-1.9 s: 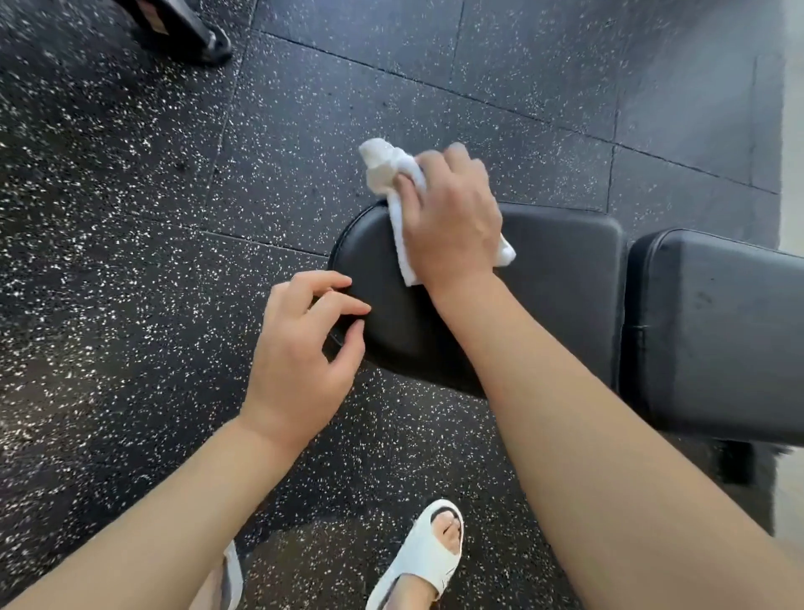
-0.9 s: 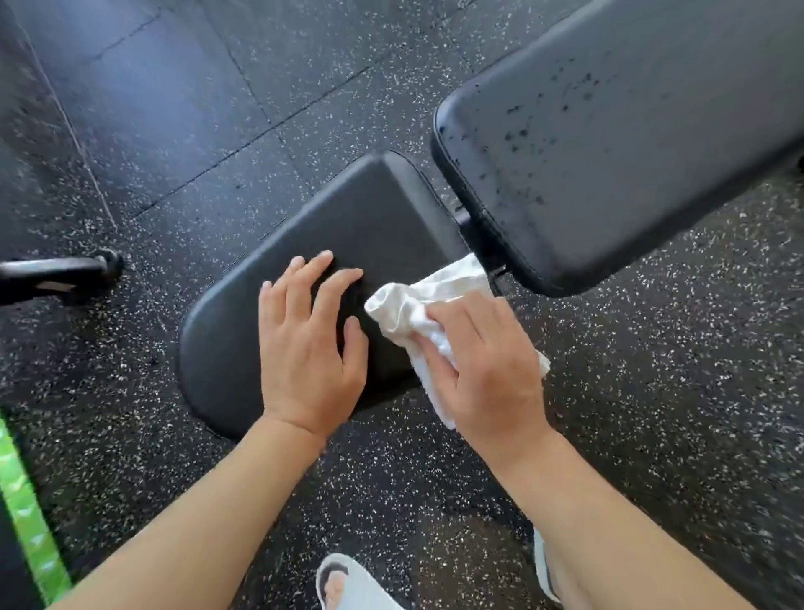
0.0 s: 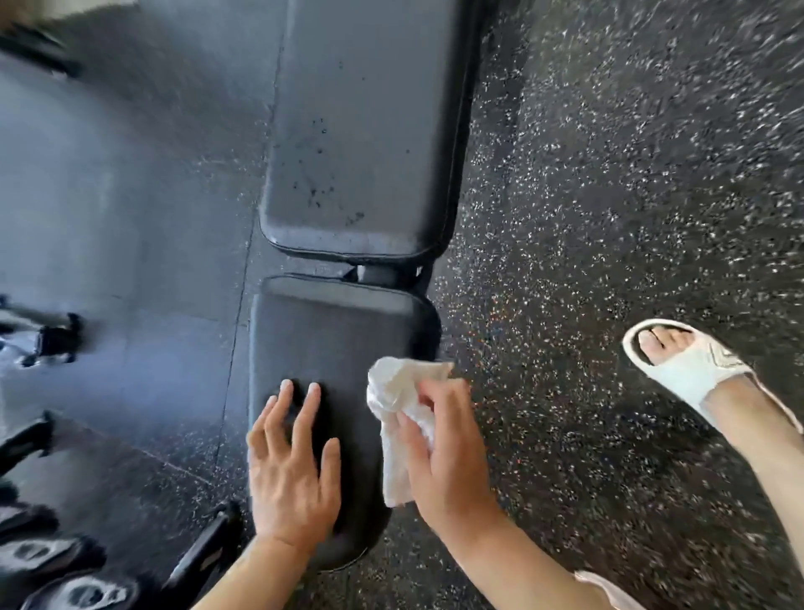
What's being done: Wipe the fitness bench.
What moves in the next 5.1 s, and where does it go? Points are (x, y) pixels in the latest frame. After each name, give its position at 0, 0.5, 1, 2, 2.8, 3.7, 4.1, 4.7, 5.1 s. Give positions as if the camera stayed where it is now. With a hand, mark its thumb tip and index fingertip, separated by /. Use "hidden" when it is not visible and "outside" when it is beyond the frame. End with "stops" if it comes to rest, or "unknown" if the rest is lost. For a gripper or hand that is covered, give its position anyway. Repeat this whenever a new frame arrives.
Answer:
white cleaning cloth: (402, 413) (412, 320) (359, 534) (306, 341) (327, 336) (246, 505) (279, 478) (321, 514) (331, 309)
left hand: (327, 436)/(307, 386) (321, 438)/(307, 386) (321, 440)/(308, 385) (328, 442)/(309, 386) (332, 441)/(309, 383) (304, 602)/(299, 537) outside/(276, 588) (239, 500)/(241, 464) (287, 334)/(281, 317)
right hand: (402, 409)/(410, 396) (427, 314)/(440, 311) (360, 532)/(372, 511) (287, 339)/(300, 333) (325, 335)/(321, 327) (218, 507)/(242, 488) (268, 475)/(268, 465) (319, 530)/(329, 521) (309, 302)/(323, 288)

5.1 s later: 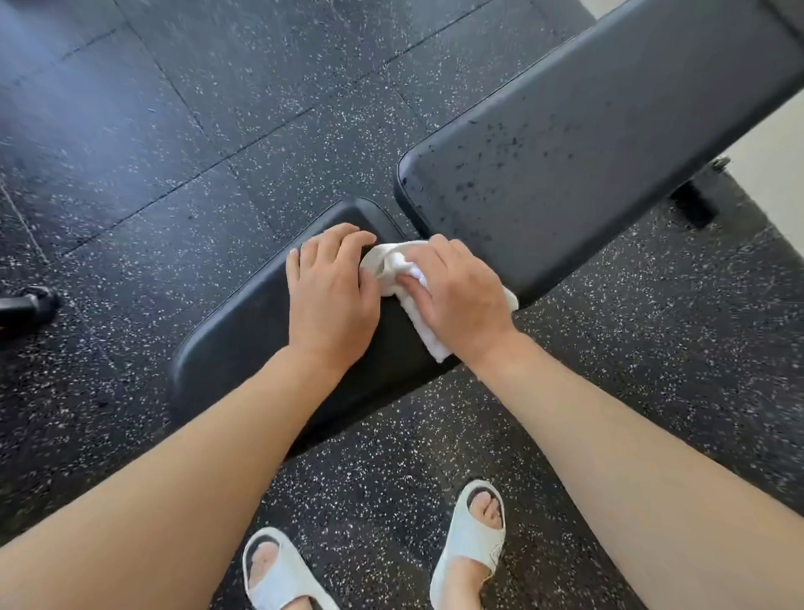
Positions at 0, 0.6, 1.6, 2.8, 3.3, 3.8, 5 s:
white cleaning cloth: (415, 283) (437, 236) (427, 221) (405, 194) (406, 193) (478, 276) (280, 244)
left hand: (363, 265)/(363, 245) (375, 277)/(367, 241) (377, 279)/(367, 244) (376, 278)/(364, 242) (385, 278)/(370, 242) (396, 280)/(372, 244) (330, 307)/(283, 289)
right hand: (407, 264)/(421, 262) (434, 222)/(447, 220) (421, 216)/(426, 205) (399, 186)/(406, 180) (404, 188)/(410, 177) (474, 270)/(473, 261) (260, 247)/(268, 243)

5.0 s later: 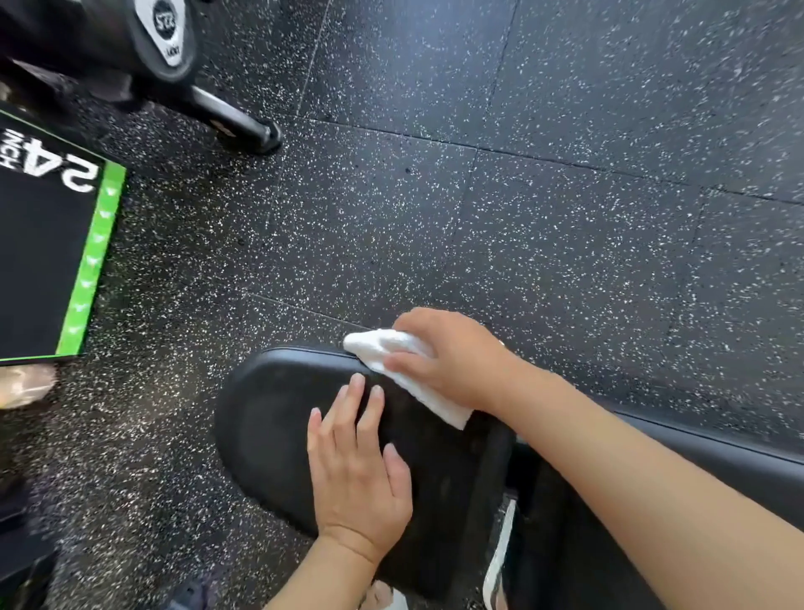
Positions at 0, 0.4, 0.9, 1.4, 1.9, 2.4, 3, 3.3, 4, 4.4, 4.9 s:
white cleaning cloth: (404, 362) (431, 367) (407, 364) (374, 358) (247, 365) (206, 418) (215, 388) (318, 472) (332, 457) (399, 539) outside
left hand: (388, 445)/(372, 389) (387, 449)/(371, 390) (388, 448)/(371, 392) (391, 446)/(375, 391) (303, 492)/(309, 450) (179, 547)/(193, 522) (181, 527)/(187, 503) (202, 472)/(212, 448) (233, 410)/(258, 408) (308, 459)/(350, 445) (364, 489)/(411, 477)
right hand: (385, 355)/(399, 346) (416, 356)/(421, 358) (394, 353)/(406, 357) (358, 352)/(378, 349) (221, 359)/(250, 358) (188, 439)/(214, 428) (197, 381)/(222, 370) (324, 484)/(308, 472) (321, 474)/(322, 462) (390, 543)/(407, 519) outside

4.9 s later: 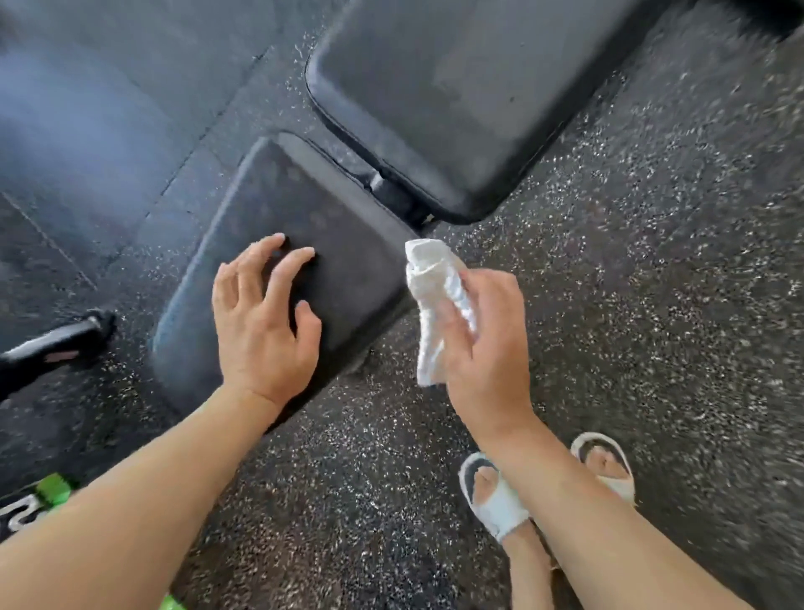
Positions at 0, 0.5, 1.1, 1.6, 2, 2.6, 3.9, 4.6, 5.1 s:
white cleaning cloth: (436, 302) (338, 381) (409, 282) (384, 235) (360, 146) (314, 85) (403, 65) (329, 63) outside
left hand: (298, 304)/(302, 253) (294, 305)/(301, 250) (298, 305)/(300, 252) (299, 304)/(298, 254) (304, 307)/(306, 255) (305, 309)/(310, 256) (356, 169)/(333, 158) (362, 152)/(325, 151) (374, 147)/(322, 126)
right hand: (441, 295)/(448, 287) (349, 387)/(349, 369) (418, 284)/(421, 276) (399, 255)/(400, 225) (370, 149)/(361, 128) (298, 73)/(308, 57) (392, 48)/(397, 47) (315, 46)/(324, 47) outside

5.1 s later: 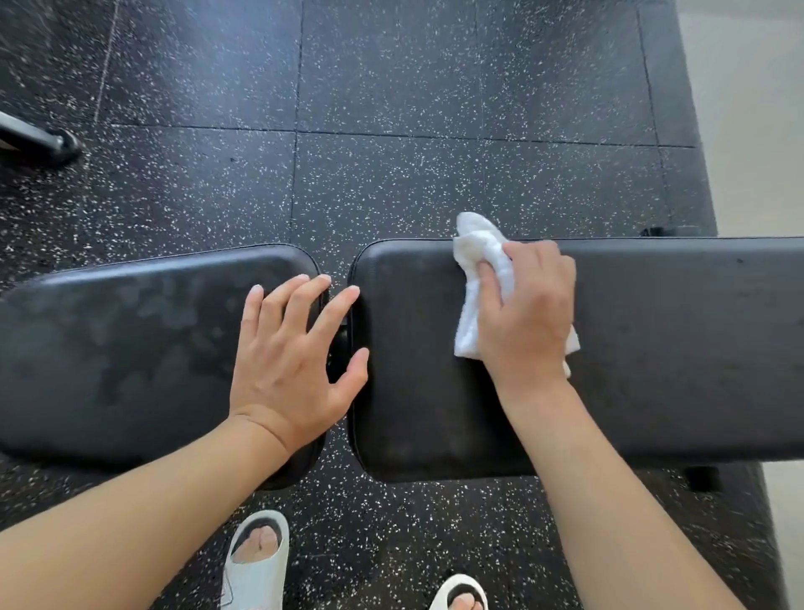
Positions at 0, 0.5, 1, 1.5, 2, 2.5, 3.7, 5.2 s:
white cleaning cloth: (487, 279) (531, 326) (371, 267) (463, 379) (436, 320) (537, 286) (410, 333) (454, 429)
left hand: (358, 346)/(343, 289) (358, 344)/(342, 290) (358, 348)/(341, 296) (355, 344)/(343, 290) (355, 344)/(345, 292) (353, 345)/(342, 291) (355, 344)/(335, 301) (375, 366)/(394, 315)
right hand: (491, 269)/(499, 264) (538, 317)/(540, 309) (376, 256)/(382, 252) (461, 363)/(467, 361) (444, 310)/(447, 305) (545, 273)/(551, 268) (418, 327)/(420, 321) (470, 436)/(467, 416)

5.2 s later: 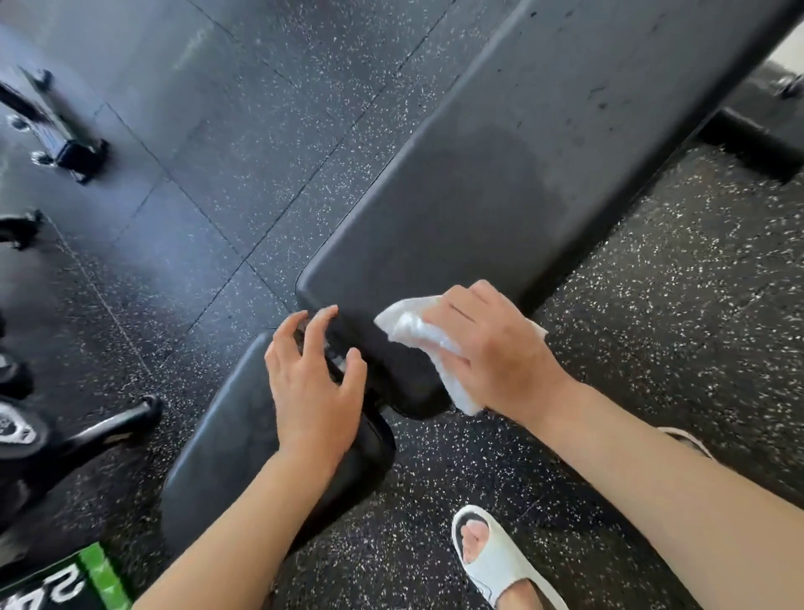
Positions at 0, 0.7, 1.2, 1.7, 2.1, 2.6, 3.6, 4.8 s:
white cleaning cloth: (433, 340) (482, 374) (566, 255) (519, 230) (440, 121) (535, 222) (483, 136) (381, 185)
left hand: (353, 351)/(337, 311) (461, 277)/(473, 228) (459, 279)/(470, 228) (463, 281)/(460, 225) (462, 283)/(458, 229) (464, 285)/(457, 233) (466, 285)/(463, 228) (367, 293)/(350, 269)
right hand: (446, 334)/(436, 323) (492, 368)/(494, 361) (579, 255)/(584, 252) (526, 229)/(530, 223) (435, 99)/(429, 96) (553, 209)/(537, 209) (495, 121)/(490, 117) (382, 177)/(384, 173)

